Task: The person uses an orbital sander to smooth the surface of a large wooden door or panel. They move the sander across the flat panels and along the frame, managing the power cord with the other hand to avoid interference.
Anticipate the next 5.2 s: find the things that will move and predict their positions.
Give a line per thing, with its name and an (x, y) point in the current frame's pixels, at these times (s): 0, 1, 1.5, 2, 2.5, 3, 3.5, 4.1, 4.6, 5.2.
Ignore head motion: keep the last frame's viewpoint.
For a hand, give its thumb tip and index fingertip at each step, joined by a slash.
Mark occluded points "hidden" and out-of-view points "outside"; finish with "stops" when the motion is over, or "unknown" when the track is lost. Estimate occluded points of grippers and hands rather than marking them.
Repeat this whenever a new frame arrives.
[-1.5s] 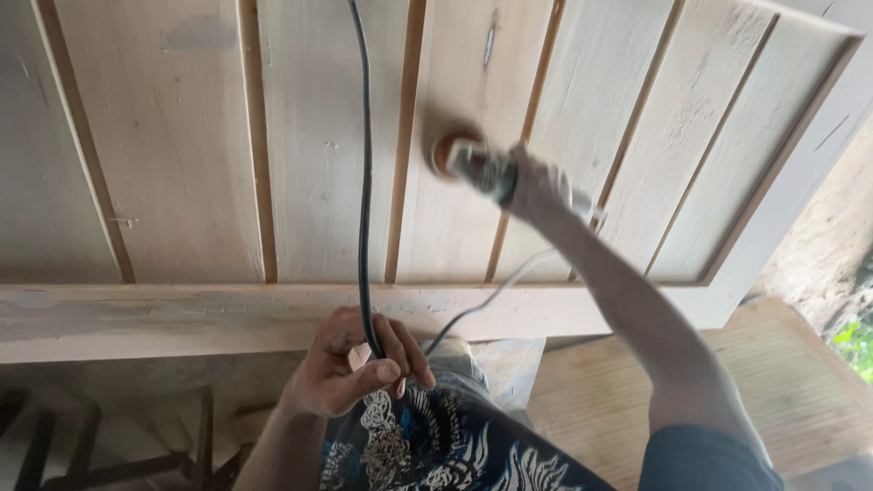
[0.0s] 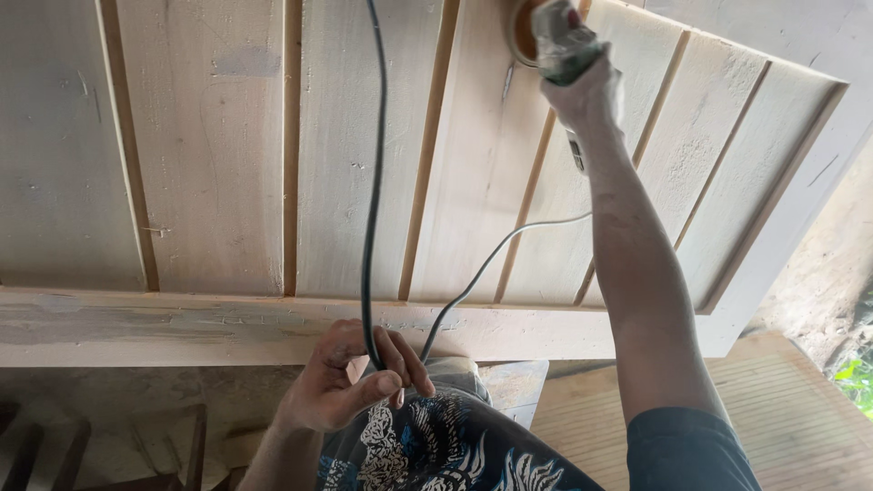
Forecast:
handheld electric disc sander: (565, 57) (556, 87) (478, 233) (438, 219) (399, 218) (369, 205) (425, 222) (414, 220) (385, 188) (431, 226)
black power cord: (368, 331) (377, 320) (333, 275) (253, 297) (236, 302) (250, 296) (279, 291) (298, 291) (280, 297) (267, 324)
left hand: (393, 374)/(396, 380) (391, 355)/(407, 368) (342, 295)/(364, 291) (259, 308)/(290, 300) (240, 319)/(271, 310) (252, 311)/(288, 304) (282, 307)/(311, 303) (303, 307)/(327, 306) (282, 315)/(312, 308) (266, 332)/(306, 290)
right hand: (548, 80)/(587, 46) (534, 108)/(568, 76) (478, 248)/(494, 217) (437, 239)/(451, 206) (398, 243)/(410, 211) (374, 229)/(386, 196) (420, 244)/(437, 213) (412, 240)/(431, 212) (396, 211)/(407, 173) (429, 240)/(444, 211)

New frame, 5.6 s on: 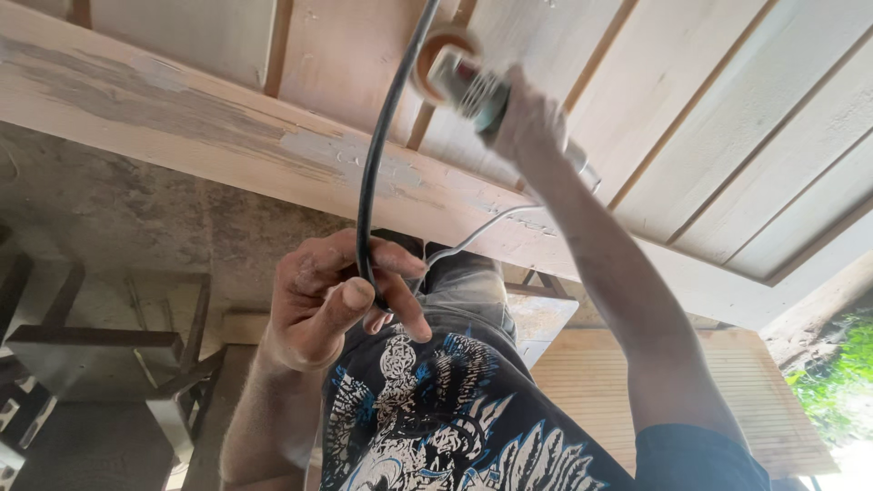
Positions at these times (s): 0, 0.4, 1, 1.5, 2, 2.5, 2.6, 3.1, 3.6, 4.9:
handheld electric disc sander: (483, 98) outside (505, 145) outside outside outside outside outside outside (646, 43)
black power cord: (363, 259) (349, 273) (284, 276) (167, 370) (261, 286) (327, 268) (332, 268) (313, 281) (343, 261) (380, 256)
left hand: (357, 281)/(404, 261) (364, 317)/(395, 289) (379, 323)/(287, 177) (385, 337)/(397, 329) (407, 292)/(238, 198) (436, 289)/(330, 188) (442, 291)/(340, 192) (434, 295)/(322, 195) (438, 290)/(357, 192) (433, 281)/(380, 158)
right hand: (483, 127)/(508, 79) (531, 22)/outside (515, 156)/(533, 106) outside outside outside outside outside outside (630, 56)/(662, 40)

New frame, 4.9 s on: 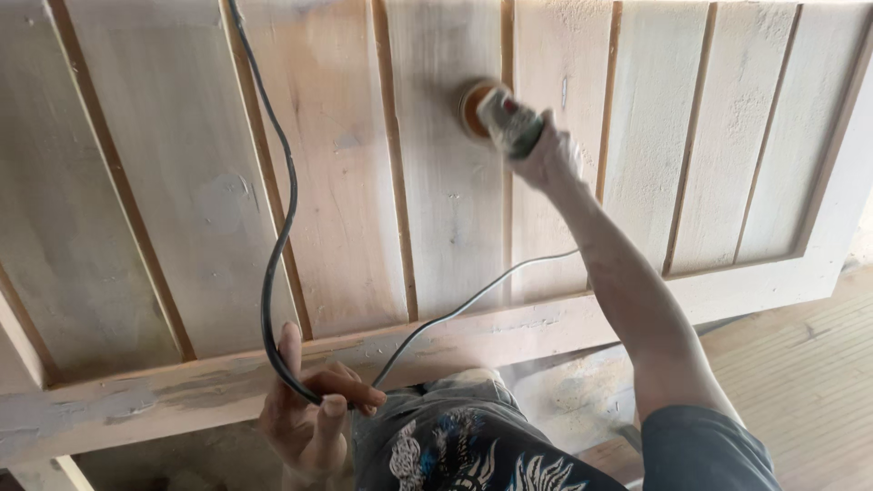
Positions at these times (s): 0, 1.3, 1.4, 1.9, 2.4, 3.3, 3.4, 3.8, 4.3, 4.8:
handheld electric disc sander: (517, 131) (485, 113) (483, 165) (468, 113) (471, 132) (457, 60) (452, 74) (456, 180) (474, 67) (493, 212)
black power cord: (293, 383) (283, 371) (284, 362) (283, 357) (262, 362) (261, 346) (261, 349) (255, 340) (261, 344) (295, 340)
left hand: (329, 388)/(286, 316) (313, 391)/(280, 317) (312, 390)/(283, 315) (310, 381)/(287, 306) (270, 389)/(261, 305) (273, 369)/(268, 288) (270, 369)/(265, 288) (271, 367)/(269, 286) (272, 365)/(269, 285) (305, 359)/(304, 278)
right hand: (509, 145)/(530, 123) (515, 88)/(489, 100) (507, 132)/(483, 149) (468, 138)/(490, 104) (464, 133)/(484, 121) (452, 102)/(471, 50) (446, 118)/(473, 54) (473, 195)/(473, 163) (472, 101)/(489, 56) (499, 222)/(504, 194)

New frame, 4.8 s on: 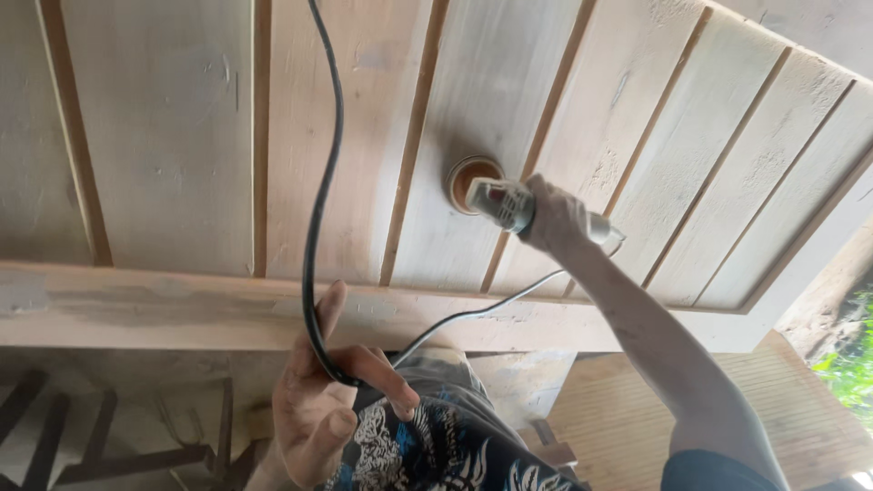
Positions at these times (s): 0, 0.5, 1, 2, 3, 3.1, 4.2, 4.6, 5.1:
handheld electric disc sander: (510, 206) (542, 36) (554, 84) (584, 39) (575, 24) (578, 33) (485, 263) (503, 161) (471, 153)
black power cord: (326, 364) (319, 365) (312, 364) (329, 360) (346, 368) (349, 370) (351, 436) (339, 396) (354, 401)
left hand: (345, 398)/(334, 280) (345, 403)/(316, 287) (342, 397)/(311, 290) (361, 394)/(326, 293) (377, 396)/(341, 293) (382, 396)/(348, 294) (360, 484)/(360, 357) (353, 439)/(339, 327) (354, 430)/(363, 322)
right hand: (514, 218)/(526, 190) (527, 61)/(550, 32) (593, 54)/(559, 62) (571, 61)/(603, 39) (559, 64)/(602, 17) (565, 69)/(608, 29) (493, 273)/(498, 245) (499, 161)/(507, 157) (470, 163)/(486, 130)

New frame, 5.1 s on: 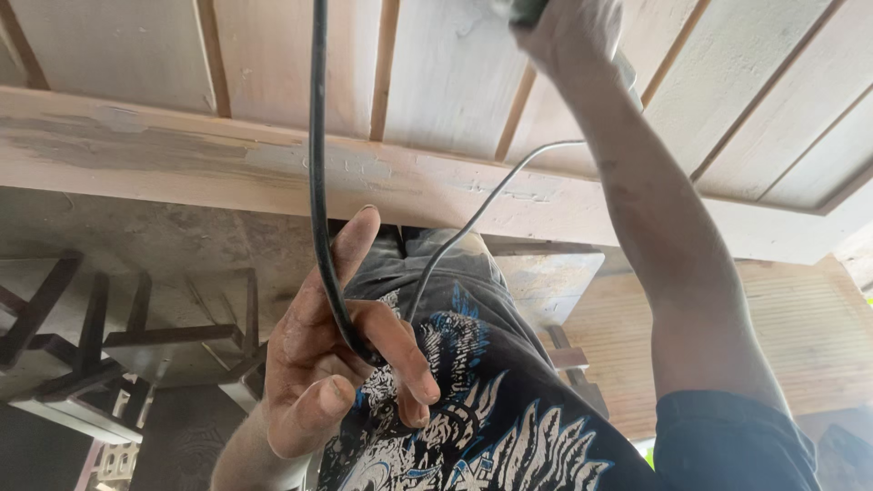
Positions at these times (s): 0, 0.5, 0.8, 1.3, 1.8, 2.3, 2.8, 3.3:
handheld electric disc sander: (527, 11) (513, 109) (548, 42) (532, 123) (536, 114) (472, 131) (541, 55) (472, 111)
black power cord: (344, 325) (370, 310) (383, 296) (388, 290) (371, 284) (368, 287) (348, 288) (341, 280)
left hand: (341, 369)/(365, 217) (368, 353)/(389, 210) (385, 339)/(398, 196) (392, 332)/(402, 191) (373, 320)/(379, 171) (359, 322)/(372, 180) (340, 326)/(357, 185) (333, 321)/(359, 178)
right hand: (523, 28)/outside (515, 128)/(541, 100) (533, 64)/(569, 23) (535, 139)/(559, 108) (532, 131)/(562, 95) (482, 155)/(497, 120) (534, 60)/(559, 50) (492, 133)/(500, 100)

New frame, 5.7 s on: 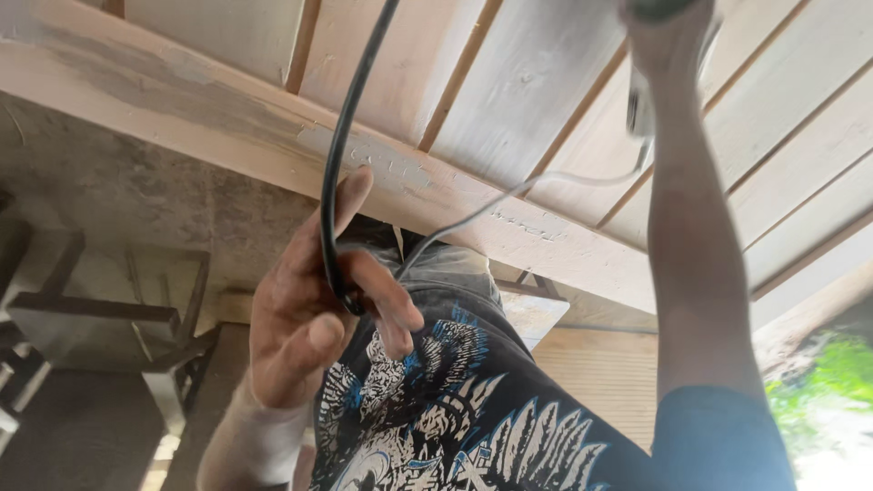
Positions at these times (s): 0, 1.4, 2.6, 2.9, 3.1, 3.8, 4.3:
handheld electric disc sander: (649, 11) (425, 117) (455, 132) (497, 98) (465, 138) (502, 154) (472, 143)
black power cord: (334, 280) (294, 248) (386, 284) (395, 287) (392, 294) (423, 292) (433, 278)
left hand: (335, 316)/(358, 178) (264, 277)/(322, 156) (372, 318)/(407, 198) (377, 315)/(411, 200) (375, 325)/(405, 201) (415, 322)/(441, 202) (425, 322)/(450, 196)
right hand: (622, 18)/outside (419, 145)/(447, 104) (459, 160)/(487, 124) (483, 123)/(526, 82) (465, 169)/(494, 132) (495, 164)/(526, 142) (471, 173)/(503, 146)

